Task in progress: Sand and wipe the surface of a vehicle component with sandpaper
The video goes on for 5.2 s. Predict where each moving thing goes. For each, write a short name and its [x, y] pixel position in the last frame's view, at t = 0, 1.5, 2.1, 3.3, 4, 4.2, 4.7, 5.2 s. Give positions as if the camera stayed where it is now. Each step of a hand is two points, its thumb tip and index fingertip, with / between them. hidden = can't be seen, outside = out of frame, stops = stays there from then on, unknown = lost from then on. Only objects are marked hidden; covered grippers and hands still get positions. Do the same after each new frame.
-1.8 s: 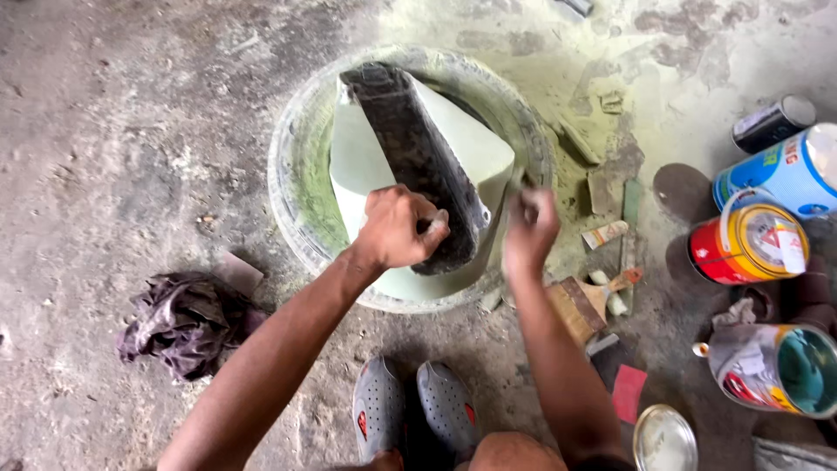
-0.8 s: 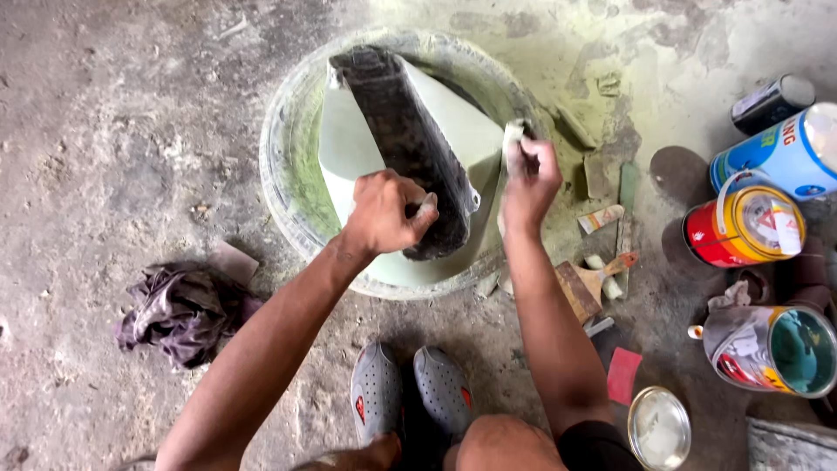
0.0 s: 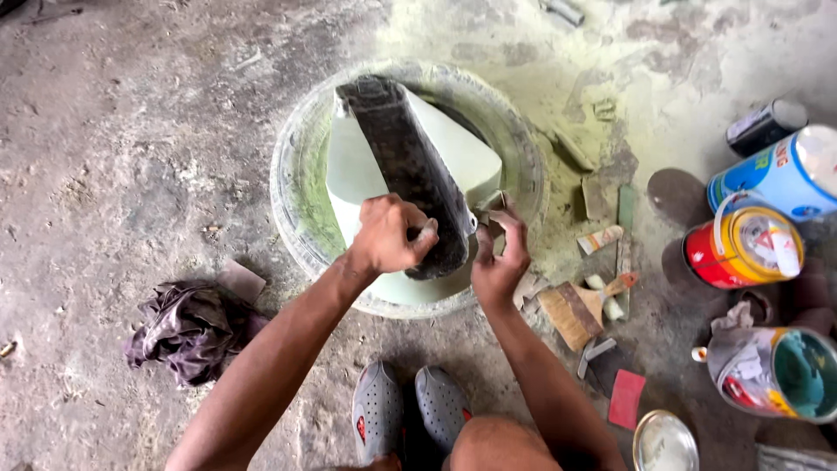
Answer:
pale green motorcycle fuel tank: [413, 181] [438, 193] [422, 191] [414, 191] [422, 190] [424, 193] [415, 189] [409, 186]
worn whitish sandpaper piece: [492, 209] [496, 275] [526, 345] [493, 331] [475, 336] [451, 315] [428, 296] [394, 282]
small white-blue sanding block: hidden hidden hidden hidden [475, 321] [448, 312] hidden hidden
left hand: [437, 225]/[405, 241] [440, 220]/[422, 239] [498, 289]/[505, 243] [443, 314]/[476, 292] [412, 314]/[430, 297] [408, 309]/[414, 278] [374, 206]/[394, 178] [382, 207]/[394, 193]
right hand: [489, 213]/[496, 205] [481, 286]/[481, 279] [522, 347]/[535, 333] [500, 337]/[510, 321] [478, 339]/[488, 320] [452, 334]/[452, 318] [415, 305]/[397, 305] [392, 302]/[377, 297]

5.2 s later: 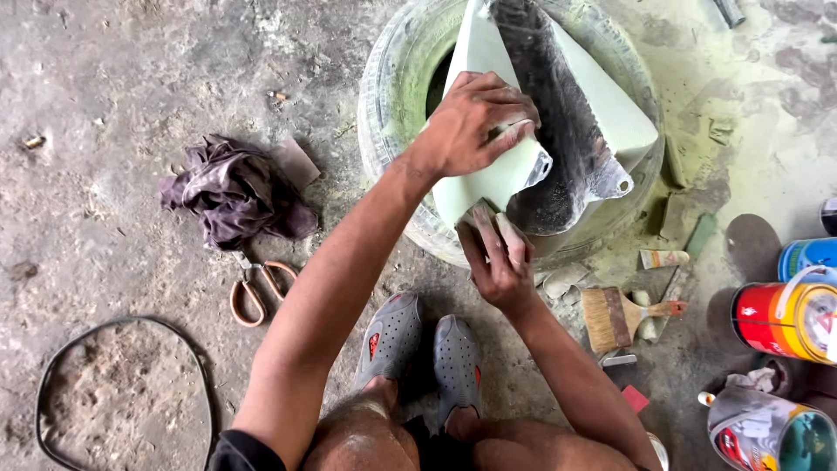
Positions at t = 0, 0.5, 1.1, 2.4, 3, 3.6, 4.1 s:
pale green motorcycle fuel tank: [543, 120] [538, 124] [543, 120] [547, 141] [542, 142] [539, 127] [539, 127]
worn whitish sandpaper piece: [485, 218] [515, 247] [485, 215] [541, 252] [521, 248] [625, 248] [589, 306]
left hand: [532, 130]/[537, 121] [532, 125]/[536, 117] [526, 134]/[536, 121] [540, 138]/[542, 128] [537, 141]/[539, 128] [482, 235]/[487, 194] [533, 283]/[564, 264]
right hand: [471, 239]/[464, 228] [488, 252]/[483, 244] [476, 242]/[466, 228] [510, 268]/[515, 258] [508, 250]/[509, 255] [611, 275]/[607, 264] [588, 323]/[592, 312]

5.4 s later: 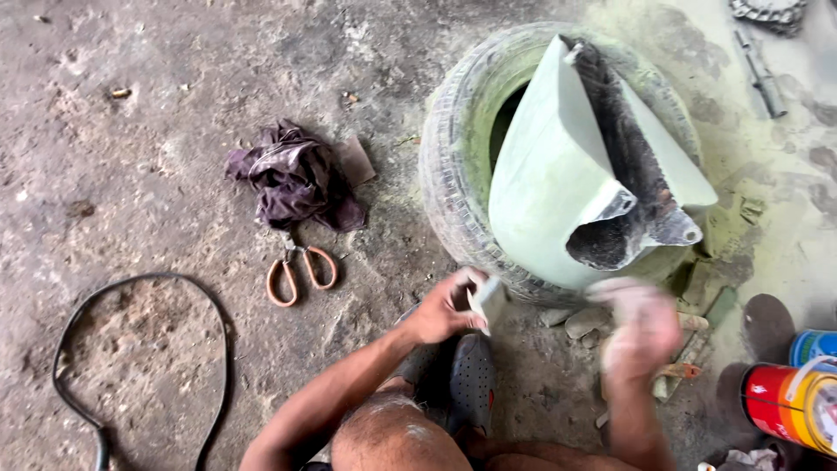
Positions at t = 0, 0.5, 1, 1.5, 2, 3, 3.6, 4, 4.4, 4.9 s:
pale green motorcycle fuel tank: [595, 170] [592, 168] [603, 183] [602, 184] [597, 169] [607, 183] [598, 180] [598, 181] [597, 174] [600, 183]
worn whitish sandpaper piece: [484, 301] [449, 245] [502, 196] [500, 178] [498, 141] [509, 168] [497, 210] [504, 214] [508, 208] [511, 167]
small white-blue sanding block: [485, 293] [456, 235] hidden hidden hidden hidden hidden hidden hidden hidden
left hand: [487, 324]/[489, 294] [467, 260]/[451, 241] [507, 203]/[501, 177] [505, 185]/[511, 167] [501, 154]/[505, 147] [519, 183]/[515, 163] [505, 208]/[507, 196] [508, 220]/[512, 198] [514, 221]/[514, 198] [521, 177]/[514, 160]
right hand: [621, 291]/[602, 290] [723, 194]/[660, 223] [705, 207]/[643, 230] [697, 199]/[641, 227] [691, 197]/[643, 222] [684, 194]/[631, 228] [684, 186]/[628, 222] [685, 189]/[627, 222] [679, 186]/[626, 216] [670, 191]/[622, 223]

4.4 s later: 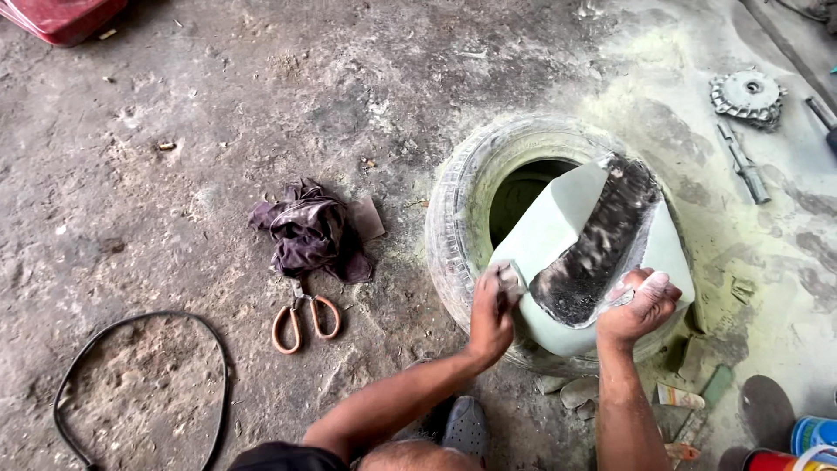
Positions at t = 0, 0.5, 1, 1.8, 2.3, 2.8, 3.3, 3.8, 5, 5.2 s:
worn whitish sandpaper piece: [509, 277] [512, 240] [525, 202] [546, 184] [550, 222] [546, 165] [540, 204] [543, 200] [502, 333] [508, 362]
small white-blue sanding block: hidden hidden hidden hidden hidden hidden hidden hidden [501, 330] [504, 359]
left hand: [513, 290]/[514, 269] [521, 251]/[515, 234] [531, 222]/[526, 209] [547, 207]/[547, 181] [549, 232]/[553, 233] [549, 188]/[544, 169] [547, 217]/[550, 201] [549, 206]/[547, 196] [505, 358]/[488, 301] [516, 382]/[516, 330]
right hand: [660, 273]/[616, 295] [654, 277]/[612, 301] [653, 278]/[612, 299] [655, 274]/[607, 285] [647, 263]/[606, 287] [642, 263]/[603, 287] [643, 259]/[602, 286] [641, 261]/[601, 288] [566, 335]/[562, 322] [519, 366]/[490, 357]

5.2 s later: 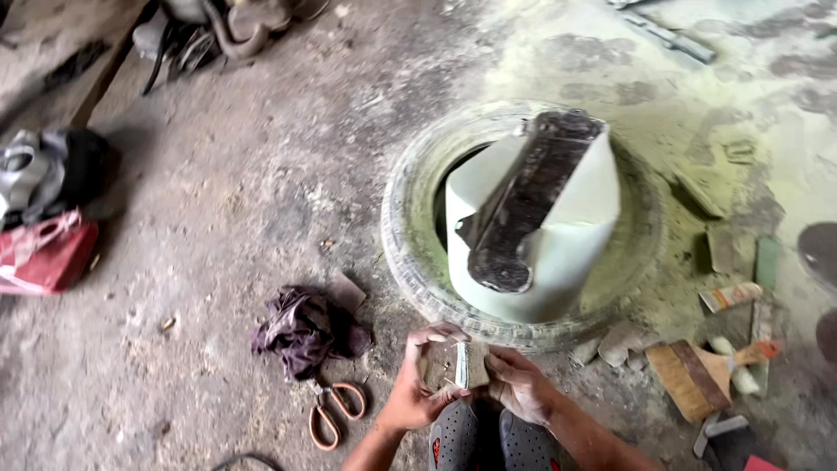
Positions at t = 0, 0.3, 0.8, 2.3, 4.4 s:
pale green motorcycle fuel tank: [531, 212] [531, 212] [531, 208] [545, 197] [526, 212]
worn whitish sandpaper piece: [471, 365] [543, 389] [655, 398] [663, 354] [663, 354]
small white-blue sanding block: [462, 365] [530, 354] hidden hidden hidden
left hand: [462, 386]/[444, 338] [523, 400]/[550, 351] [544, 246]/[560, 213] [580, 263]/[530, 243] [453, 372]/[453, 364]
right hand: [489, 361]/[466, 364] [557, 409]/[527, 388] [646, 407]/[657, 404] [712, 266]/[728, 269] [578, 300]/[583, 303]

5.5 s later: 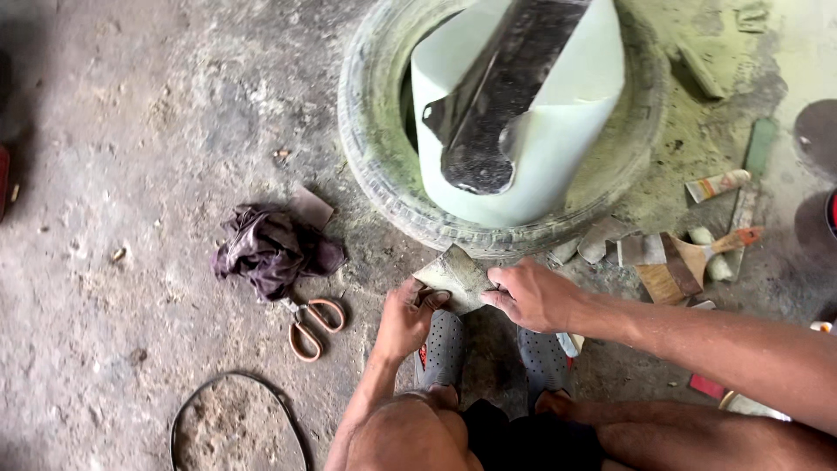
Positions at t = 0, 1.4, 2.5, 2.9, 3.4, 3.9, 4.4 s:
gray-brown sandpaper sheet: [456, 279] [542, 229] [576, 245] [581, 248] [524, 241] [513, 247] [509, 248]
small white-blue sanding block: hidden [510, 246] [554, 249] [561, 256] [506, 248] [503, 238] hidden
left hand: [444, 295]/[447, 290] [524, 260]/[531, 208] [526, 299]/[550, 207] [531, 272]/[570, 205] [502, 275]/[487, 219] [517, 271]/[498, 227] [503, 260]/[487, 203]
right hand: [488, 298]/[508, 303] [621, 182]/[600, 183] [541, 284]/[566, 256] [556, 288]/[574, 265] [543, 294]/[524, 260] [541, 285]/[506, 249] [515, 285]/[513, 262]

